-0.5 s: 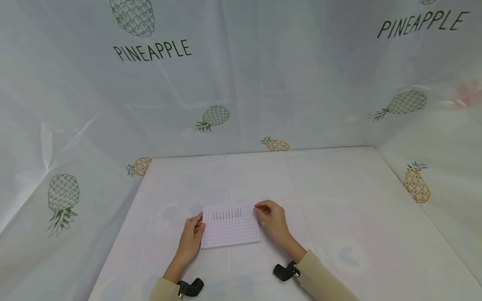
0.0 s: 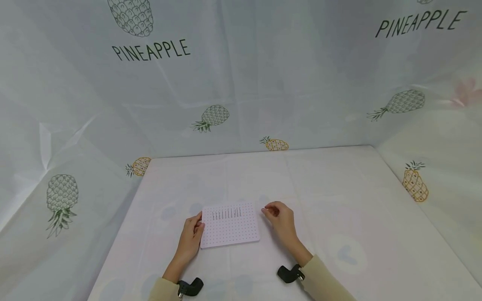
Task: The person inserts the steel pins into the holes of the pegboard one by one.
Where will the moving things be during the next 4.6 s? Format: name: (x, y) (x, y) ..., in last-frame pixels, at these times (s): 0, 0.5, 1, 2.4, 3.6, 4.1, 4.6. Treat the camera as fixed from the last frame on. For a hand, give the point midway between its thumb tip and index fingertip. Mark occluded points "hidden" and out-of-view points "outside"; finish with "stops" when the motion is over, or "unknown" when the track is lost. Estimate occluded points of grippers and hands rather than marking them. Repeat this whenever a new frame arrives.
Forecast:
steel pin: hidden hidden (270, 213) (272, 214) (246, 208) (243, 211) (242, 211)
right hand: (265, 212) (272, 218) (272, 222) (276, 216) (248, 209) (245, 212) (244, 215)

